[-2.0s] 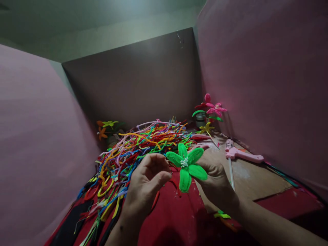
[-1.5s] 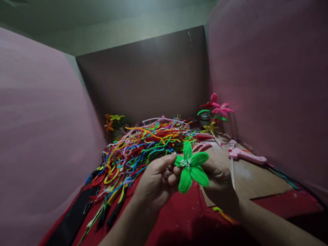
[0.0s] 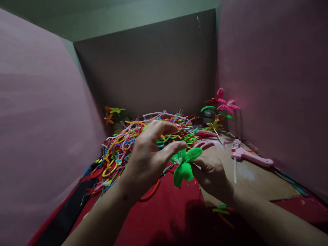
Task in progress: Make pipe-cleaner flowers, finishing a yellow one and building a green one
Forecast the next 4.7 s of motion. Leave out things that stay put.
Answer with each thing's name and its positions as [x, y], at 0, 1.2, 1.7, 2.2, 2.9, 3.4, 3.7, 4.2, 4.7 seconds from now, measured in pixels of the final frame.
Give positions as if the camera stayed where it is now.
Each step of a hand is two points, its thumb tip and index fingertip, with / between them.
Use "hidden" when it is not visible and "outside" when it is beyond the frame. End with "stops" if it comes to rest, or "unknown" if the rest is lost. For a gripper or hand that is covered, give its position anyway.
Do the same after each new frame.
green pipe-cleaner flower: [182, 163] [187, 151] [188, 152] [185, 151] [187, 154] [186, 162] [186, 163] stops
left hand: [184, 146]/[181, 140] [185, 178]/[193, 167] [187, 179]/[196, 167] [181, 165]/[187, 160] [184, 174]/[173, 153] [180, 176]/[185, 171] [176, 174]/[175, 160] [166, 166]/[172, 157] [169, 157]/[172, 158]
right hand: [188, 164]/[182, 170] [187, 161]/[186, 156] [187, 161]/[187, 154] [185, 161]/[187, 164] [189, 162]/[189, 162] [186, 169]/[182, 161] [188, 167]/[185, 163] [190, 168]/[188, 168] [189, 170]/[188, 170]

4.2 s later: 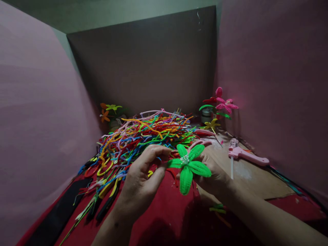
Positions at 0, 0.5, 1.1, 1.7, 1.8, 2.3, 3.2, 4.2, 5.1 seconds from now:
green pipe-cleaner flower: [186, 162] [185, 164] [188, 147] [187, 149] [187, 149] [185, 152] [182, 153] [162, 131] [175, 143]
small yellow tape roll: hidden hidden hidden hidden hidden hidden hidden [210, 175] [200, 158]
left hand: [163, 165]/[169, 155] [166, 156]/[169, 156] [184, 157]/[183, 158] [190, 155]/[185, 157] [191, 156]/[186, 156] [189, 159]/[189, 157] [182, 161]/[181, 173] [167, 136]/[165, 142] [178, 150]/[179, 150]
right hand: [188, 167]/[185, 167] [186, 169]/[185, 169] [190, 152]/[191, 153] [190, 156]/[190, 155] [190, 157]/[190, 157] [188, 160]/[183, 155] [185, 160]/[188, 163] [197, 159]/[195, 159] [201, 162]/[194, 151]

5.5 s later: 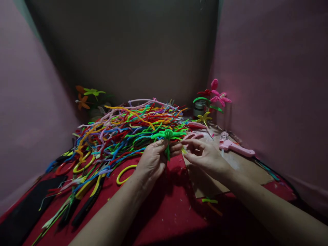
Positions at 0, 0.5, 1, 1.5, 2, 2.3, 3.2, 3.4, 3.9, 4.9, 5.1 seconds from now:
green pipe-cleaner flower: [168, 135] [165, 134] [167, 136] [173, 138] [177, 139] [175, 140] [181, 140] [182, 139] stops
left hand: [171, 142]/[171, 142] [170, 139]/[171, 141] [171, 141]/[170, 145] [176, 143]/[173, 149] [180, 145]/[176, 150] [177, 145]/[173, 150] [182, 145]/[183, 156] [182, 151]/[182, 153] [180, 149]/[178, 158] [180, 152]/[182, 150] [180, 149]/[181, 151]
right hand: [185, 154]/[181, 145] [179, 148]/[171, 150] [181, 143]/[181, 150] [177, 142]/[173, 146] [178, 143]/[179, 148] [176, 145]/[175, 148] [181, 146]/[177, 146] [182, 144]/[180, 146] [183, 146]/[182, 141] [184, 143]/[185, 140] [184, 145]/[182, 138]

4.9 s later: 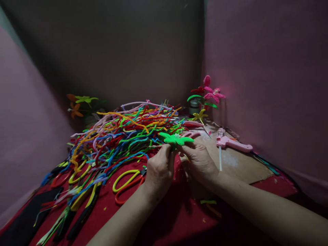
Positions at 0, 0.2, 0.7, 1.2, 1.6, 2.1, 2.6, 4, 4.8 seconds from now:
green pipe-cleaner flower: [175, 140] [175, 139] [172, 138] [174, 140] [177, 137] [179, 139] [179, 139] [183, 144] [185, 140]
left hand: [175, 154]/[176, 152] [173, 151]/[175, 153] [172, 148]/[172, 152] [176, 150]/[174, 153] [178, 152]/[177, 155] [178, 152]/[177, 157] [177, 154]/[172, 145] [176, 121]/[176, 126] [179, 128]/[176, 143]
right hand: [177, 145]/[177, 142] [177, 147]/[175, 140] [177, 146]/[175, 145] [176, 147]/[174, 147] [181, 143]/[176, 143] [181, 145]/[179, 148] [182, 146]/[177, 145] [186, 150]/[181, 140] [189, 148]/[188, 138]

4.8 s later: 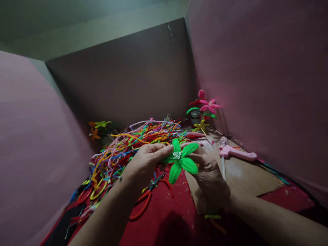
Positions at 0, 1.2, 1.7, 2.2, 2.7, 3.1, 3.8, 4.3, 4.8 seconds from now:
green pipe-cleaner flower: [178, 158] [174, 145] [175, 146] [177, 145] [172, 144] [171, 147] [168, 146] [165, 145] [166, 142]
small yellow tape roll: hidden hidden [186, 165] [185, 167] [184, 169] [184, 170] [180, 169] [178, 169] hidden
left hand: [172, 148]/[171, 160] [174, 157]/[175, 159] [177, 158]/[176, 162] [177, 160]/[179, 162] [176, 156]/[176, 165] [173, 161]/[174, 162] [168, 160]/[170, 168] [167, 160]/[167, 162] [164, 155]/[165, 161]
right hand: [181, 165]/[179, 156] [174, 151]/[172, 145] [179, 152]/[176, 153] [179, 150]/[177, 155] [178, 151]/[173, 149] [173, 154]/[172, 156] [170, 156]/[169, 160] [167, 153]/[167, 161] [165, 150]/[162, 147]

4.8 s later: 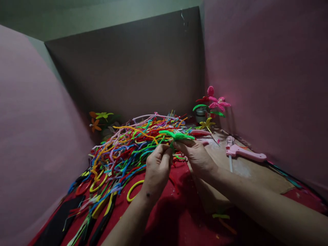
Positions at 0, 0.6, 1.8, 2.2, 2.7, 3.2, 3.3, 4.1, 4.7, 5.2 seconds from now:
green pipe-cleaner flower: [176, 136] [179, 142] stops
left hand: [174, 149]/[173, 155] [176, 157]/[176, 159] [173, 155]/[173, 162] [175, 156]/[176, 164] [175, 156]/[175, 163] [176, 159]/[177, 164] [175, 157]/[176, 164] [178, 161]/[177, 166] [178, 161]/[178, 165] [175, 157]/[176, 164]
right hand: [175, 144]/[171, 141] [176, 148]/[171, 146] [175, 155]/[176, 159] [178, 154]/[179, 158] [178, 155]/[177, 157] [179, 155]/[180, 155] [178, 157]/[180, 158] [177, 154]/[180, 156] [178, 156]/[179, 153] [178, 157]/[175, 156]

